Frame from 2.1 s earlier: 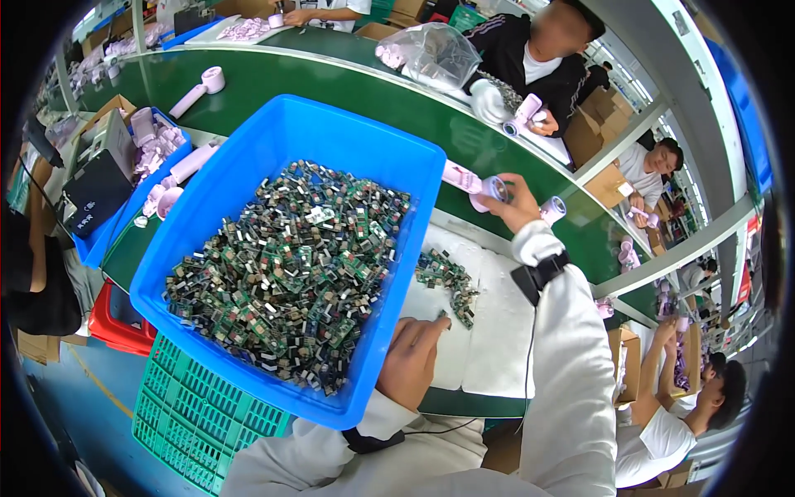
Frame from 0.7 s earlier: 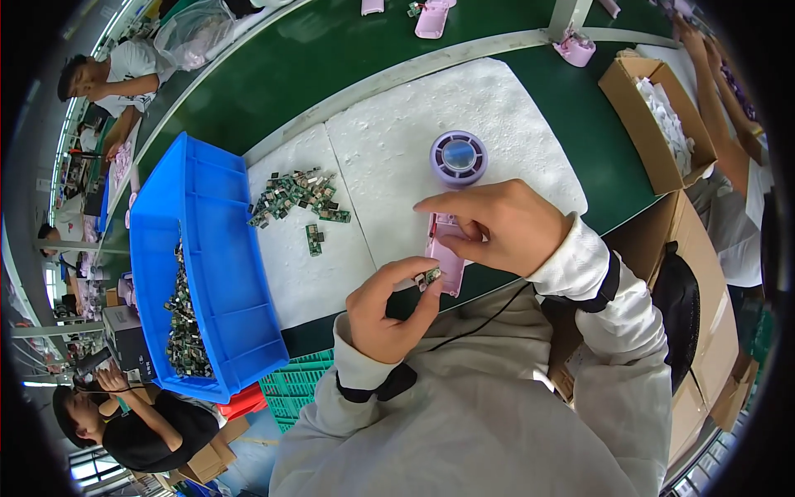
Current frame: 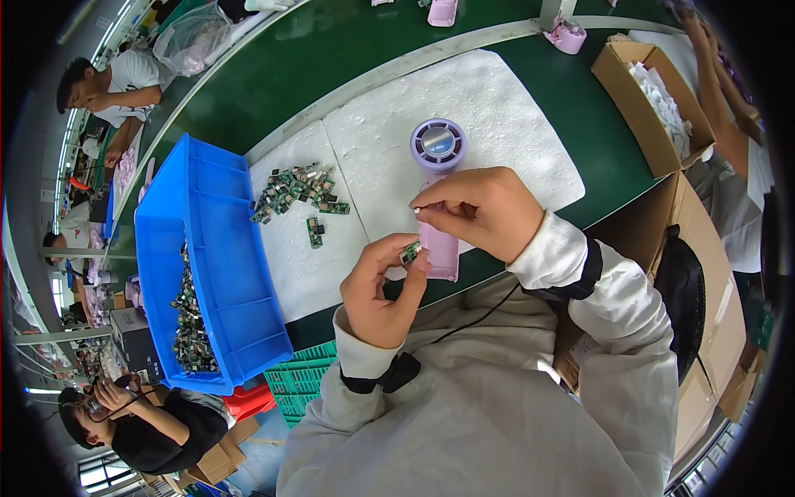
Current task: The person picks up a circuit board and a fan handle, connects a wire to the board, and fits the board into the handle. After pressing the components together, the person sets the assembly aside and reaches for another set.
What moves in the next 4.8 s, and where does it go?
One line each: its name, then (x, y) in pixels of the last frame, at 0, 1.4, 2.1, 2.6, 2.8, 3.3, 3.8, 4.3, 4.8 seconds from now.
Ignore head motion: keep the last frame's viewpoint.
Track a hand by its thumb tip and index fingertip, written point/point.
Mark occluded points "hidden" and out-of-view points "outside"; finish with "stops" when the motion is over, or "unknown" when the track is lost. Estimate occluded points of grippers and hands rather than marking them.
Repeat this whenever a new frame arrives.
small green circuit board: (410, 252) (376, 217) (385, 213) (383, 209) hidden hidden hidden (390, 224) (401, 238)
left hand: (417, 262)/(407, 236) (408, 227)/(390, 230) (411, 229)/(401, 226) (408, 223)/(400, 223) (402, 225)/(393, 227) (412, 247)/(406, 238) (397, 245)/(394, 227) (407, 235)/(390, 210) (413, 238)/(402, 218)
right hand: (432, 216)/(412, 187) (436, 209)/(442, 152) (440, 206)/(447, 145) (443, 203)/(448, 146) (445, 206)/(446, 145) (433, 234)/(420, 220) stops

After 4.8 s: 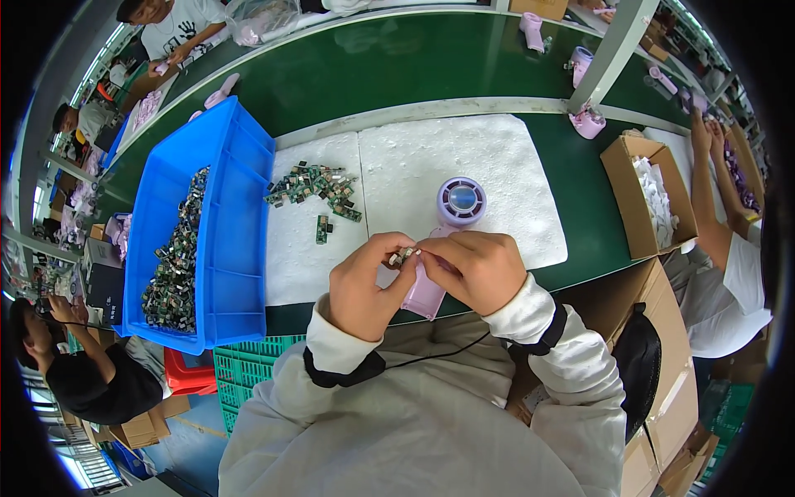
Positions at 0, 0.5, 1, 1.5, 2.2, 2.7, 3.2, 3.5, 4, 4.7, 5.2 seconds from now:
pink handheld fan with purple head: (443, 236) (447, 238) (443, 242) (438, 256) (438, 257) (435, 252) (441, 253) (443, 253) (448, 252) (442, 257) (434, 250)
small green circuit board: (401, 256) (401, 246) (408, 253) (411, 271) (415, 279) (407, 258) (414, 260) (415, 259) (424, 265) (424, 270) (452, 265)
left hand: (411, 259)/(407, 239) (403, 260)/(411, 228) (403, 266)/(408, 239) (395, 281)/(410, 258) (401, 284)/(413, 262) (397, 266)/(405, 242) (404, 270)/(410, 245) (405, 269)/(413, 246) (410, 276)/(420, 251) (408, 284)/(415, 258) (421, 282)/(423, 250)
right hand: (430, 258)/(428, 247) (431, 257)/(429, 246) (433, 255)/(431, 248) (429, 271)/(430, 255) (430, 274)/(430, 260) (432, 278)/(423, 265) (431, 278)/(423, 264) (432, 281)/(425, 269) (445, 269)/(445, 258) (435, 276)/(435, 266) (452, 266)/(447, 258)

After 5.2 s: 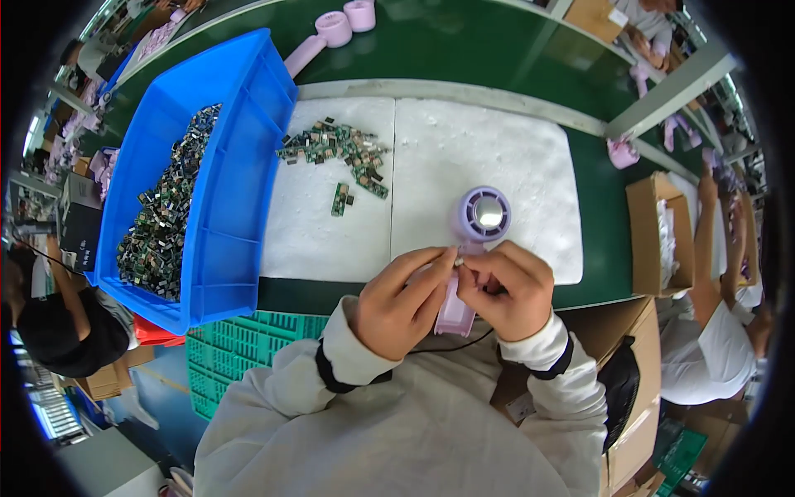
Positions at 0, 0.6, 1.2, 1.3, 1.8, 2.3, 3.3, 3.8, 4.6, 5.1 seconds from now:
pink handheld fan with purple head: (470, 255) (567, 104) (541, 53) stops
small green circuit board: (457, 261) (568, 79) hidden hidden hidden (530, 53) stops
pink handheld fan with purple head: (317, 42) (317, 42) (320, 31) (316, 27) (325, 39) (435, 204) (433, 210) (440, 211) (438, 240) (438, 245)
small green circuit board: (340, 199) (340, 199) hidden hidden hidden hidden (398, 279) (388, 255) (398, 251) (398, 252)
left hand: (439, 280)/(453, 250) (384, 252)/(376, 225) (395, 269)/(397, 241) (395, 269)/(398, 239) (387, 250)/(384, 227) (371, 256)/(368, 244) (412, 279)/(419, 266) (401, 271)/(401, 249) (385, 259)/(397, 231) (385, 263)/(399, 235)
right hand: (472, 269)/(471, 261) (564, 72)/(556, 76) (405, 45)/(412, 20) (392, 40)/(402, 9) (411, 16)/(427, 15) (493, 186)/(539, 175) (442, 241)/(427, 228) (428, 232)/(424, 221) (423, 258)/(418, 250) (420, 265)/(418, 255)

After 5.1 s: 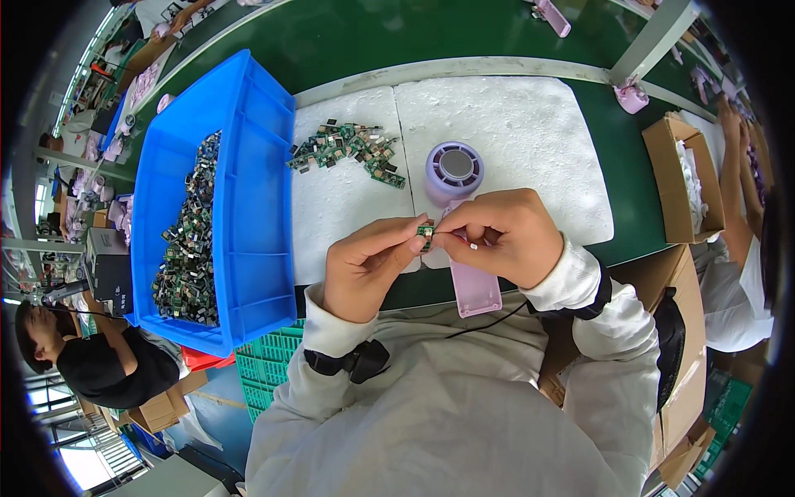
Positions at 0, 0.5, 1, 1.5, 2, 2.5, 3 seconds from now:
small green circuit board: (425, 235) (427, 241) (430, 247) (417, 228) (422, 227) (430, 231) (446, 224)
left hand: (415, 249)/(424, 218) (414, 252)/(425, 224) (415, 262)/(428, 237) (406, 241)/(411, 209) (412, 242)/(415, 210) (421, 246)/(425, 213) (431, 244)/(437, 216)
right hand: (449, 244)/(446, 235) (450, 246)/(446, 237) (446, 254)/(449, 244) (449, 243)/(436, 224) (448, 257)/(438, 246) (457, 234)/(456, 223) (464, 227)/(464, 217)

